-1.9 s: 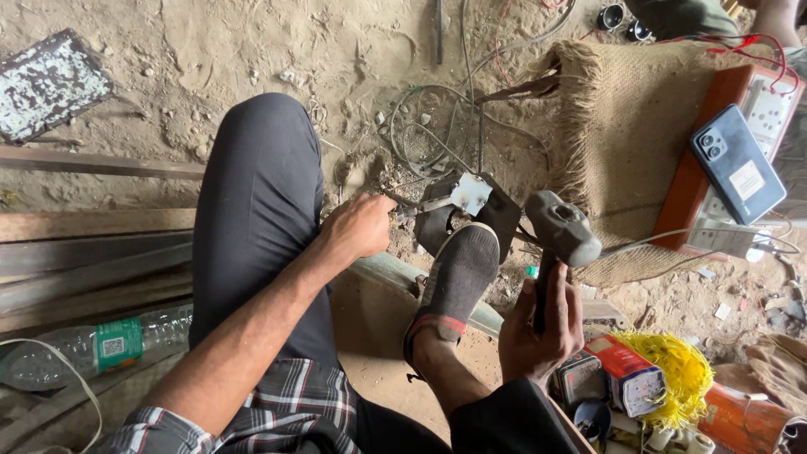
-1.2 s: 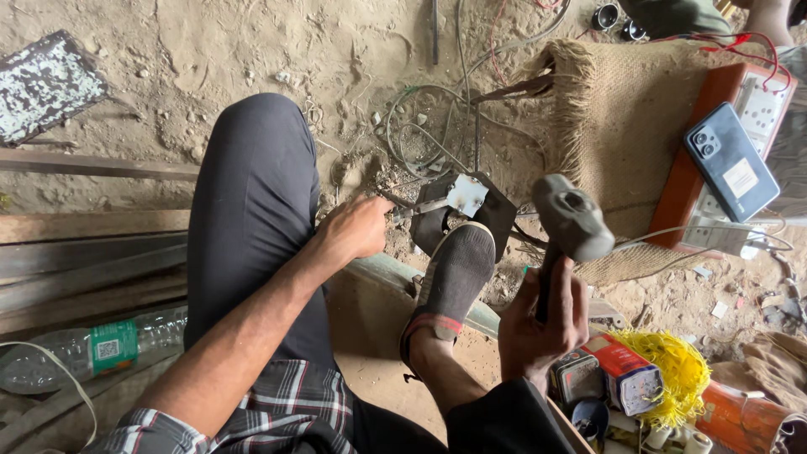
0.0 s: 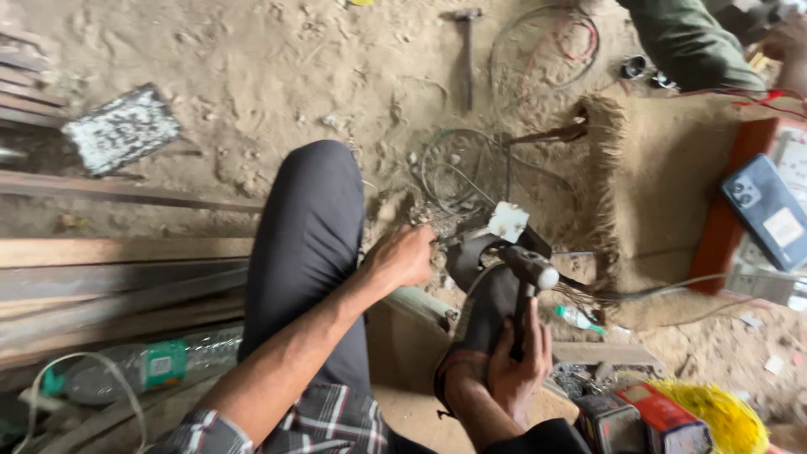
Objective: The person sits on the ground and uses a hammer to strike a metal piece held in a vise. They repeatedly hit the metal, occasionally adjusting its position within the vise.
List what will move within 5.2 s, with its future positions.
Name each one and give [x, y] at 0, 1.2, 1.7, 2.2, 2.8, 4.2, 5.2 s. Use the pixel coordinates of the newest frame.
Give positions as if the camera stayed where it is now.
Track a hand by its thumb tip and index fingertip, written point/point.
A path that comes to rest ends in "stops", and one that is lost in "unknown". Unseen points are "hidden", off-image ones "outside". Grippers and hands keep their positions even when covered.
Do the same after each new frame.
ball-peen hammer: [527, 288] [504, 271] [497, 281] [484, 304] [494, 289] [496, 288] [502, 282]
long-nose pliers: [448, 241] [440, 146] [381, 107] [366, 108] [354, 104] [348, 105] [348, 112]
small square metal piece: [508, 222] [470, 105] [418, 111] [405, 113] [398, 113] [398, 114] [404, 112]
left hand: [422, 255]/[429, 240] [440, 170]/[431, 174] [393, 107]/[389, 110] [384, 121]/[372, 116] [378, 126]/[360, 110] [378, 125]/[358, 110] [387, 124]/[367, 121]
right hand: [511, 319]/[535, 293] [499, 322]/[517, 280] [492, 321]/[506, 284] [483, 341]/[497, 303] [492, 330]/[507, 292] [501, 328]/[512, 290] [503, 323]/[515, 285]

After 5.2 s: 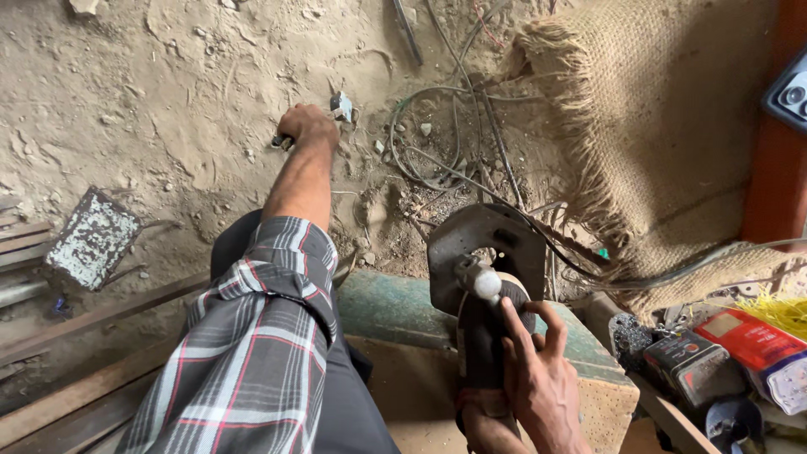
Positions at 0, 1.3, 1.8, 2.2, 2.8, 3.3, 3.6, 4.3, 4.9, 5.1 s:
ball-peen hammer: [493, 300] [493, 307] [509, 313] [503, 328] [505, 334] [549, 322] [507, 301] [497, 313] [503, 309] [497, 313]
long-nose pliers: [282, 139] [282, 141] [369, 119] [410, 287] [409, 271] [414, 284] [420, 280] [414, 288] [409, 276] [383, 248]
small square metal piece: [342, 107] [346, 112] [412, 95] [461, 280] [454, 265] [461, 277] [468, 271] [460, 281] [456, 275] [456, 275]
left hand: [330, 130]/[308, 137] [324, 133]/[307, 141] [344, 143]/[347, 146] [403, 317]/[398, 297] [388, 304]/[397, 277] [376, 306]/[398, 289] [388, 304]/[400, 279] [389, 316]/[400, 295] [389, 303]/[393, 279] [370, 275]/[368, 246]
right hand: [506, 346]/[506, 302] [508, 349]/[509, 305] [517, 359]/[522, 318] [517, 375]/[528, 337] [521, 377]/[527, 343] [552, 369]/[571, 341] [527, 347]/[531, 318] [515, 361]/[513, 329] [517, 359]/[519, 327] [513, 358]/[511, 327]

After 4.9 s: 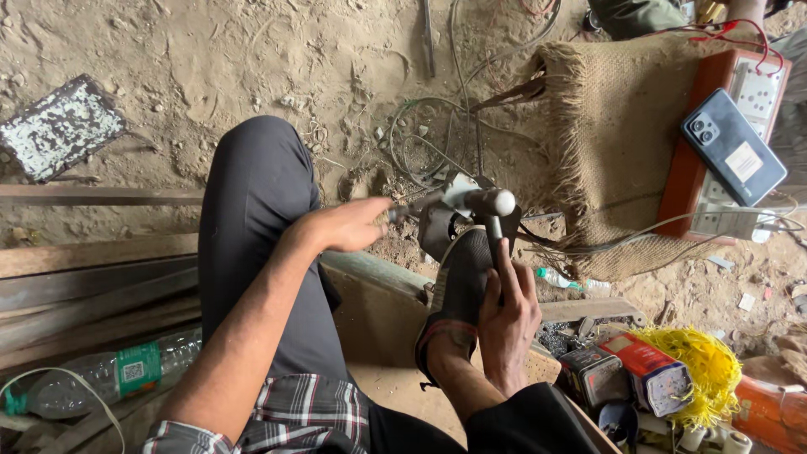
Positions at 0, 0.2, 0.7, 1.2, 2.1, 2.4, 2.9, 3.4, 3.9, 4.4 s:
ball-peen hammer: [493, 226] [486, 231] [488, 226] [486, 226] [477, 203] [498, 208] [504, 222] [486, 232] [524, 242] [502, 232]
long-nose pliers: [403, 212] [389, 179] [407, 212] [405, 218] [406, 222] [407, 222] [404, 222] [408, 220] [407, 225] [408, 227]
left hand: [381, 229]/[387, 215] [372, 197]/[374, 176] [379, 233]/[391, 210] [413, 239]/[393, 221] [397, 239]/[393, 229] [398, 238]/[393, 217] [399, 239]/[390, 226] [393, 239]/[392, 231] [403, 243]/[391, 217] [397, 245]/[391, 230]
right hand: [495, 273]/[504, 240] [490, 276]/[497, 242] [490, 271]/[498, 236] [491, 270]/[500, 240] [485, 251]/[492, 216] [500, 252]/[511, 225] [503, 264]/[514, 235] [499, 278]/[502, 249] [519, 283]/[537, 260] [505, 276]/[513, 246]

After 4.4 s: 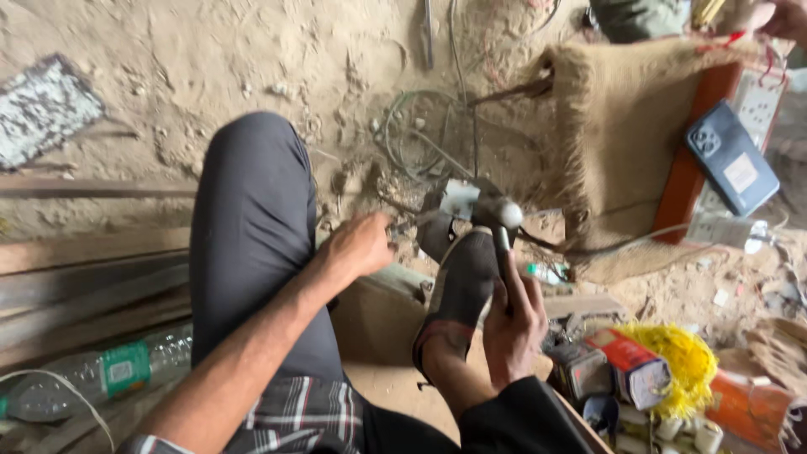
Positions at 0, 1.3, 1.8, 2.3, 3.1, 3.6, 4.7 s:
ball-peen hammer: [501, 237] [484, 252] [485, 250] [487, 252] [481, 247] [478, 238] [435, 265]
long-nose pliers: [402, 227] [379, 187] [377, 189] [366, 175] [370, 143] [409, 70] outside
small square metal piece: [459, 198] [407, 115] [405, 118] [383, 99] [386, 96] [442, 34] hidden
left hand: [391, 246]/[385, 230] [397, 205]/[386, 207] [402, 206]/[388, 211] [382, 189]/[373, 192] [379, 159]/[376, 166] [428, 84]/[378, 50] outside
right hand: [503, 282]/[512, 252] [465, 296]/[496, 258] [471, 292]/[499, 251] [473, 294]/[501, 252] [469, 293]/[499, 250] [467, 289]/[494, 246] [428, 309]/[453, 266]

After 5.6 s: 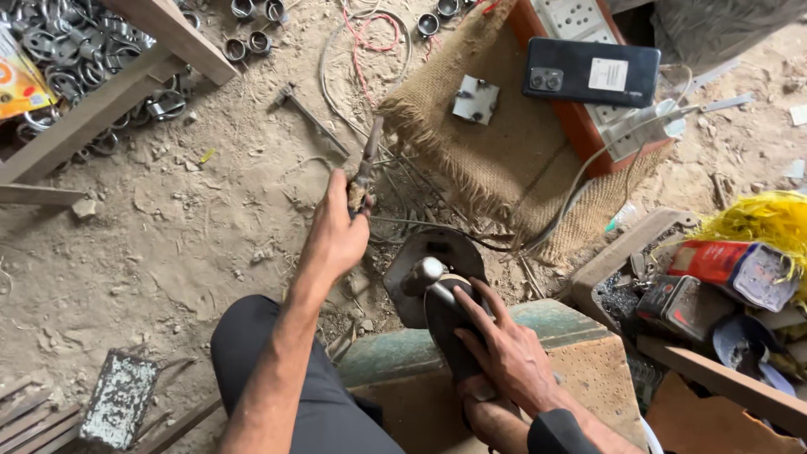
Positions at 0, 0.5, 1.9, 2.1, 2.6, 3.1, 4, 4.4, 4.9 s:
ball-peen hammer: [438, 289] [436, 290] [446, 289] [444, 289] [441, 293] [456, 276] [443, 277] stops
long-nose pliers: [361, 187] [401, 160] [343, 259] [343, 279] [360, 289] [365, 297] [352, 273] [351, 291] [359, 296]
small square metal piece: [475, 100] [475, 100] [383, 199] [386, 228] [407, 252] [413, 271] stops
left hand: [354, 215]/[351, 197] [379, 202]/[384, 169] [361, 272]/[352, 276] [357, 296]/[351, 292] [364, 310]/[358, 296] [364, 320]/[356, 313] [349, 284]/[339, 272] [324, 298]/[345, 281] [331, 306]/[346, 295]
right hand: [459, 336]/[453, 286] [460, 332]/[456, 288] [470, 324]/[464, 289] [468, 323]/[462, 288] [466, 324]/[467, 285] [473, 316]/[470, 280] [466, 311]/[452, 278] stops

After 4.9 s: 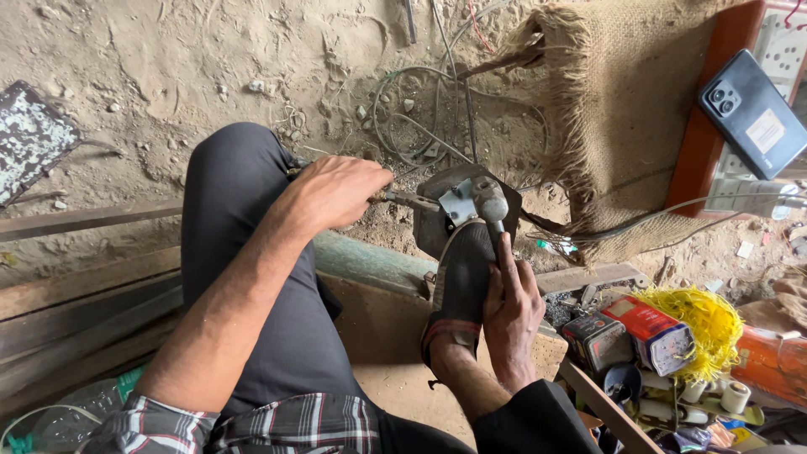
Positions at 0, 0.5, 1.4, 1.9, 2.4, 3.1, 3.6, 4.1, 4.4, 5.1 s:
ball-peen hammer: [496, 226] [491, 224] [494, 227] [521, 228] [479, 202] [474, 241] [522, 234] [467, 210] [527, 226] [490, 242]
small square metal piece: [459, 202] [456, 201] [459, 203] [457, 185] [453, 190] [460, 187] [460, 190] [447, 195] [459, 187] [459, 184]
left hand: [351, 189]/[371, 186] [346, 188]/[377, 182] [364, 191]/[376, 176] [376, 195]/[377, 171] [369, 194]/[376, 172] [366, 192]/[379, 171] [375, 195]/[378, 170] [377, 201]/[376, 174] [374, 196]/[377, 170] [374, 200]/[377, 180]
right hand: [496, 267]/[506, 234] [495, 266]/[505, 233] [497, 268]/[507, 234] [515, 273]/[536, 240] [485, 251]/[495, 214] [484, 289]/[486, 251] [514, 280]/[534, 247] [477, 259]/[483, 221] [515, 275]/[536, 241] [492, 289]/[503, 253]

